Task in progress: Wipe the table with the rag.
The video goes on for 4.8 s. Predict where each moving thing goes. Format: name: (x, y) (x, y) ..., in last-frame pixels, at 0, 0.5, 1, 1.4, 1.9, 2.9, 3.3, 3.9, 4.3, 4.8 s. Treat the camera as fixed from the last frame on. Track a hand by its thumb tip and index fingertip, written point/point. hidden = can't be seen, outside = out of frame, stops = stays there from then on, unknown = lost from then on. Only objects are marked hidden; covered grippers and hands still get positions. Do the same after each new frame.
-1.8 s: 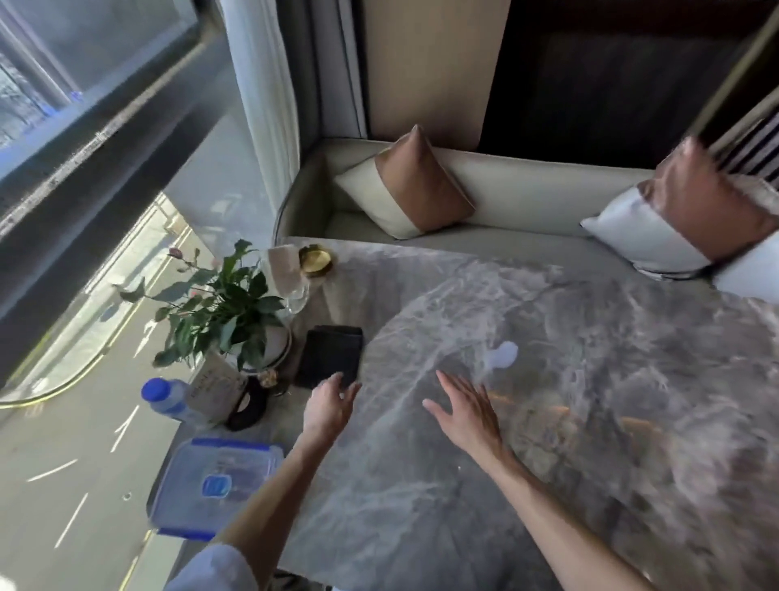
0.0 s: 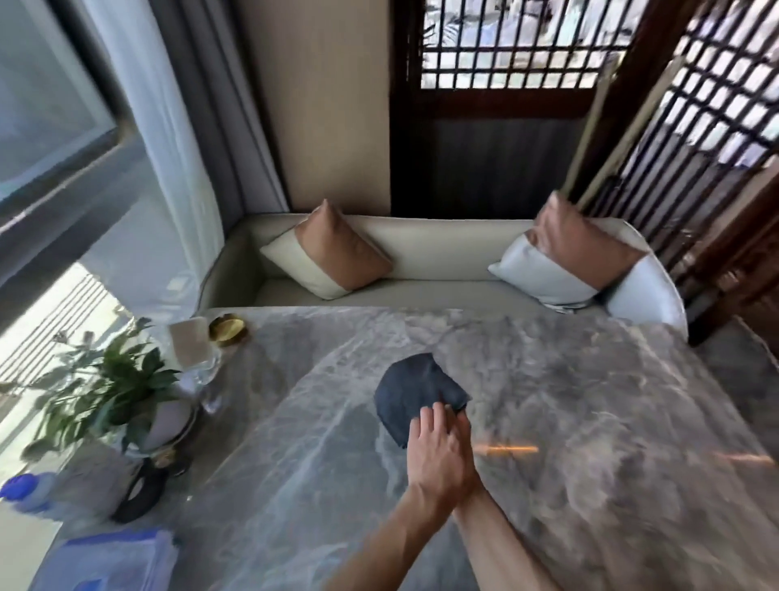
dark gray rag: (417, 395) (486, 394) (474, 388) (459, 388) (465, 384) (399, 401) (391, 438) (409, 404) (384, 459) (375, 447)
left hand: (459, 444)/(459, 435) (430, 404)/(423, 397) (340, 427)/(334, 406) (337, 428)/(332, 403) stops

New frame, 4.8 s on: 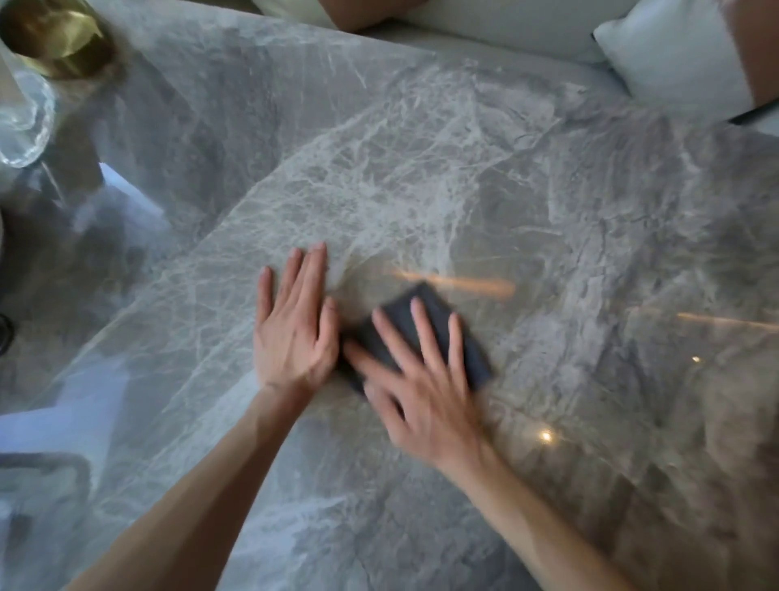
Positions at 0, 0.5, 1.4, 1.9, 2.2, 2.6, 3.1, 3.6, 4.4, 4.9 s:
dark gray rag: (414, 346) (445, 371) (405, 291) (466, 446) (482, 303) (351, 340) (486, 407) (86, 254) (59, 212) (80, 243)
left hand: (327, 299)/(316, 247) (328, 300)/(318, 248) (326, 296)/(307, 247) (299, 321)/(278, 257) (255, 402)/(240, 345) (256, 351)/(234, 303) (257, 344)/(233, 295) (78, 285)/(105, 254) outside (2, 275)/outside
right hand: (373, 387)/(354, 343) (410, 413)/(390, 368) (364, 316)/(358, 269) (422, 485)/(411, 434) (428, 298)/(449, 258) (310, 369)/(304, 322) (476, 415)/(484, 371) (50, 238)/(132, 239) (114, 183)/(123, 186) (141, 266)/(165, 245)

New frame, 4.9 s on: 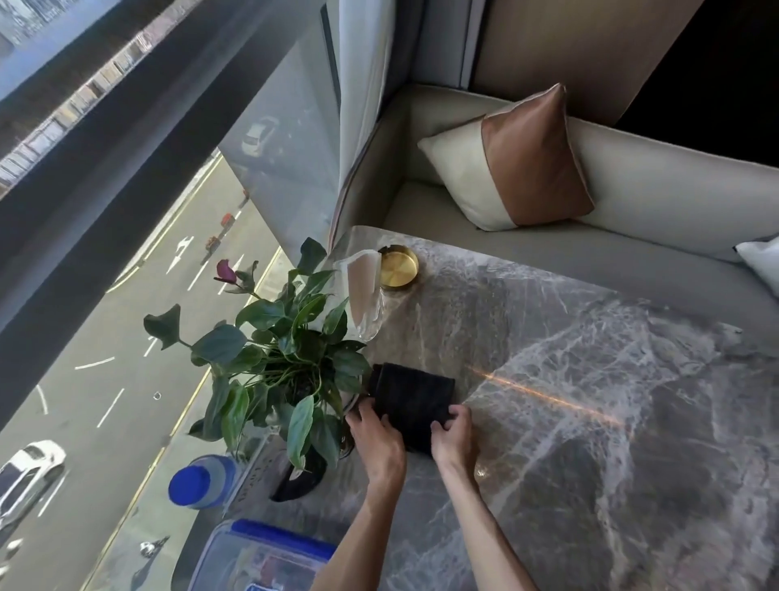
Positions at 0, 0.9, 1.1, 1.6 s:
left hand: (383, 423)/(374, 408) (423, 458)/(405, 380) (407, 431)/(399, 376) (404, 431)/(399, 377)
right hand: (437, 424)/(448, 411) (421, 438)/(438, 382) (425, 445)/(436, 385) (451, 449)/(466, 399)

